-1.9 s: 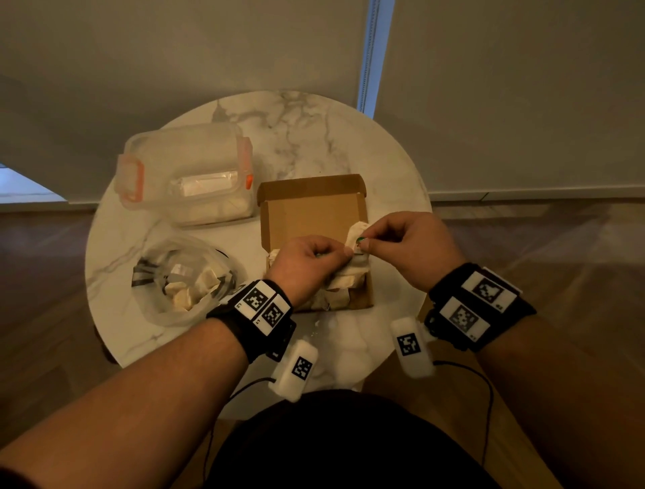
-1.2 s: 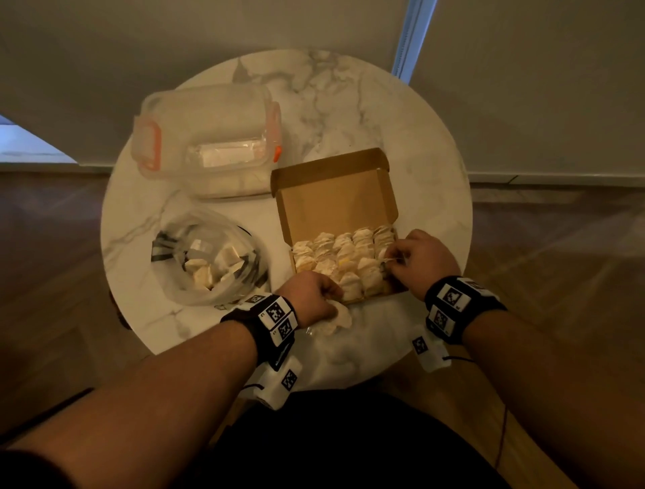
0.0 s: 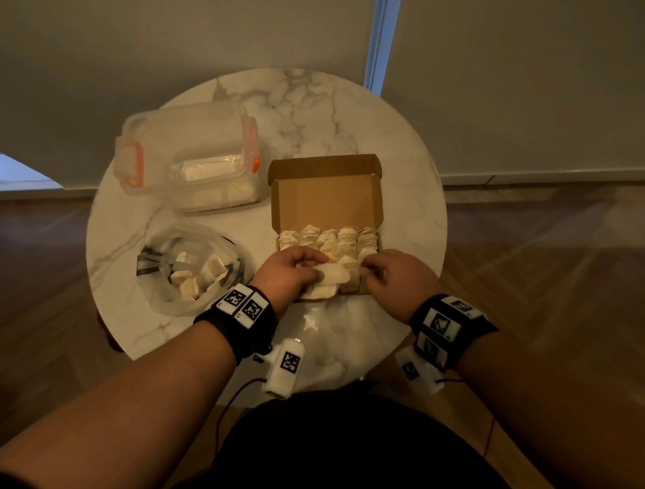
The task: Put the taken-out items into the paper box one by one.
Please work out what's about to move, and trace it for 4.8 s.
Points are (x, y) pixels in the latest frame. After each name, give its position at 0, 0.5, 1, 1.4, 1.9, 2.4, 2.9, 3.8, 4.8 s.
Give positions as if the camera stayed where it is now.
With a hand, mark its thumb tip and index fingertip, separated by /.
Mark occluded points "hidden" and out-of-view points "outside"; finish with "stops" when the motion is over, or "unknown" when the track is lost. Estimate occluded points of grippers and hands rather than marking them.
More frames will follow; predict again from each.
small bunch of tea bags: (324, 281) (333, 273) (319, 323) (319, 321) (317, 323) (325, 260) (330, 258) (328, 266) (322, 265)
white tea bag: hidden (355, 249) (367, 272) (367, 276) (367, 261) hidden hidden hidden hidden
tea bag with red tag: hidden hidden hidden hidden hidden (335, 250) (346, 247) (353, 242) (337, 234)
left hand: (324, 279)/(328, 262) (339, 270)/(336, 253) (319, 311)/(328, 294) (317, 308)/(329, 296) (319, 312)/(331, 296) (333, 266)/(332, 236) (330, 259)/(328, 235) (332, 238)/(341, 240) (333, 239)/(335, 246)
right hand: (362, 269)/(361, 266) (369, 248)/(369, 240) (374, 264)/(367, 263) (375, 282)/(371, 281) (374, 296)/(359, 279) (346, 244)/(353, 253) (367, 224)/(367, 225) (365, 234)/(369, 232) (399, 208)/(403, 207)

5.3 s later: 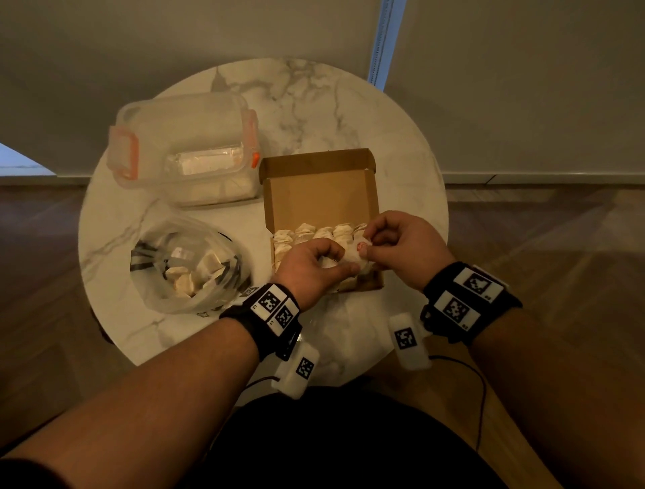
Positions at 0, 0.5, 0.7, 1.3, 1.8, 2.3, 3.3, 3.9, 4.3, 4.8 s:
small bunch of tea bags: (331, 264) hidden hidden hidden (324, 289) (342, 264) (305, 282) hidden hidden hidden
tea bag with red tag: (355, 254) (367, 275) (364, 276) (363, 277) hidden hidden hidden hidden hidden hidden
white tea bag: hidden hidden hidden hidden (327, 277) (346, 254) (323, 281) (365, 279) (364, 280) (358, 278)
left hand: (356, 265)/(343, 259) (319, 299)/(326, 286) (320, 298)/(326, 287) (316, 293)/(323, 285) (320, 287)/(329, 265) (345, 264)/(346, 234) (308, 280)/(301, 277) (321, 290)/(315, 287) (317, 288)/(311, 286) (314, 289)/(308, 287)
right hand: (360, 251)/(365, 238) (370, 266)/(361, 262) (364, 268)/(358, 263) (363, 296)/(361, 294) (367, 281)/(360, 279) (356, 254)/(362, 254) (328, 305)/(322, 281) (367, 270)/(366, 269) (365, 297)/(364, 298) (365, 302)/(367, 299)

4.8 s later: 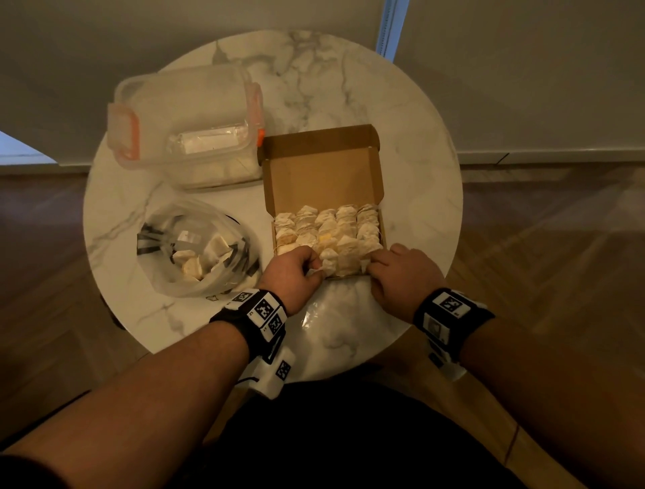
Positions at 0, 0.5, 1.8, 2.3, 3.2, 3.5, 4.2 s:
white tea bag: (315, 270) (334, 252) (331, 257) hidden hidden hidden hidden
left hand: (324, 271)/(318, 269) (336, 261)/(324, 262) (251, 249)/(253, 240) (163, 274)/(171, 280) (158, 272)/(174, 242) (155, 274)/(181, 236) (157, 271)/(185, 245)
right hand: (377, 283)/(379, 280) (336, 259)/(337, 240) (339, 262)/(331, 257) (215, 249)/(209, 250) (187, 276)/(194, 243) (190, 268)/(202, 245) (193, 268)/(190, 249)

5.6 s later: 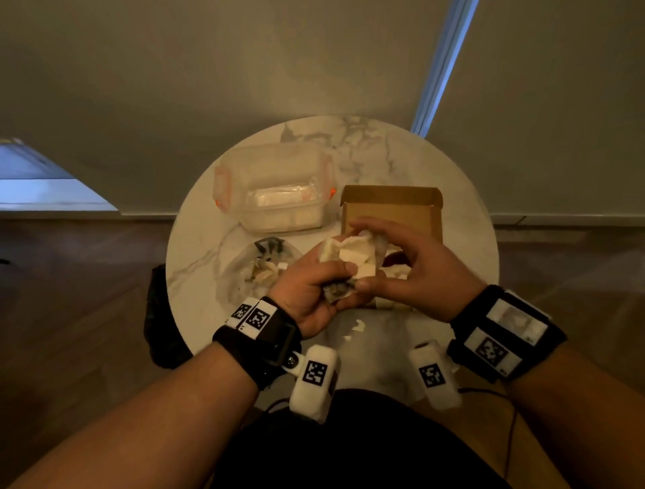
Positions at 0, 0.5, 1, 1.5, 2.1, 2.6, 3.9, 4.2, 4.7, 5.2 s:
large bunch of tea bags: (346, 264) (326, 253) (314, 254) (302, 265) (304, 273) (316, 275) (319, 281) (323, 278) (344, 276) (340, 277)
white tea bag: hidden (347, 245) (327, 253) (354, 288) (353, 295) (351, 287) (352, 293) (352, 293) hidden hidden
white tea bag: hidden hidden hidden hidden hidden hidden hidden hidden (359, 274) (403, 282)
left hand: (357, 269)/(367, 239) (345, 266)/(341, 244) (320, 233)/(325, 235) (305, 252)/(308, 247) (305, 260)/(309, 256) (318, 270)/(320, 262) (320, 270)/(320, 267) (323, 271)/(324, 267) (354, 267)/(353, 265) (344, 263)/(345, 264)
right hand: (356, 282)/(353, 223) (345, 250)/(344, 244) (335, 247)/(337, 241) (360, 282)/(362, 278) (352, 296)/(359, 300) (349, 296)/(343, 295) (374, 286)/(380, 289) (368, 309)/(366, 301) (374, 271)/(369, 276) (407, 289)/(411, 290)

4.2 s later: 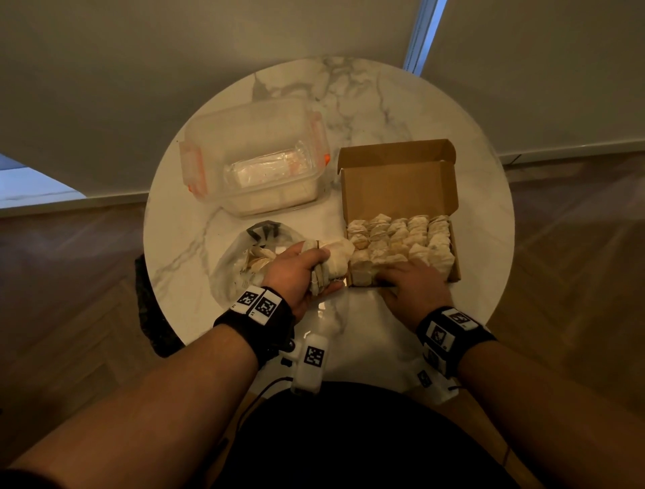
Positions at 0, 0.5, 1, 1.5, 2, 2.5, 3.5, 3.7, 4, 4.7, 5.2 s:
large bunch of tea bags: (329, 263) (353, 258) (348, 260) (341, 262) (363, 257) (381, 271) (378, 265) (375, 258) (369, 266) (366, 286) (383, 272)
white tea bag: hidden (370, 254) (417, 254) (404, 270) hidden hidden hidden hidden hidden hidden hidden
white tea bag: hidden hidden hidden hidden hidden (400, 250) (394, 266) (395, 261) (427, 238) (423, 270) hidden
left hand: (328, 255)/(328, 250) (364, 247)/(360, 243) (352, 244)/(352, 244) (342, 250)/(344, 247) (367, 249)/(366, 244) (388, 239)/(397, 243) (394, 257)/(394, 251) (387, 248)/(391, 242) (379, 260)/(377, 256) (376, 282)/(372, 276) (393, 262)/(393, 257)
right hand: (380, 287)/(376, 278) (388, 250)/(382, 256) (422, 262)/(428, 263) (413, 266)/(416, 266) (397, 268)/(395, 267) (418, 248)/(412, 243) (403, 260)/(403, 253) (400, 264)/(398, 248) (434, 243)/(443, 241) (430, 264)/(432, 268) (416, 259)/(413, 251)

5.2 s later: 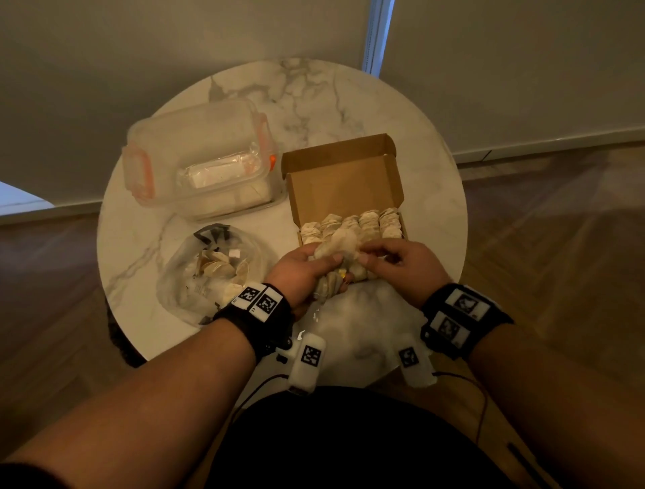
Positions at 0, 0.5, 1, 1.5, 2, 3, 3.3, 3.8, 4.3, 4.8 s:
large bunch of tea bags: (332, 270) (345, 288) (344, 291) (343, 285) (330, 247) (288, 256) (266, 258) (279, 253) (282, 236) (265, 231)
white tea bag: (345, 242) (403, 248) (399, 257) (399, 255) hidden hidden hidden hidden hidden hidden
white tea bag: hidden hidden hidden hidden hidden (316, 251) (326, 267) (320, 277) (340, 269) (399, 220)
left hand: (340, 260)/(342, 255) (361, 278)/(355, 278) (362, 276)/(353, 278) (355, 272)/(350, 272) (331, 242)/(335, 218) (297, 234)/(299, 234) (271, 244)/(272, 244) (283, 242)/(287, 240) (285, 226)/(289, 220) (262, 210)/(266, 206)
right hand: (361, 256)/(361, 249) (410, 251)/(416, 246) (402, 252)/(408, 250) (397, 271)/(394, 267) (340, 266)/(344, 249) (327, 257)/(329, 252) (335, 278)/(338, 274) (328, 276)/(330, 276) (345, 259)/(342, 254) (412, 212)/(401, 216)

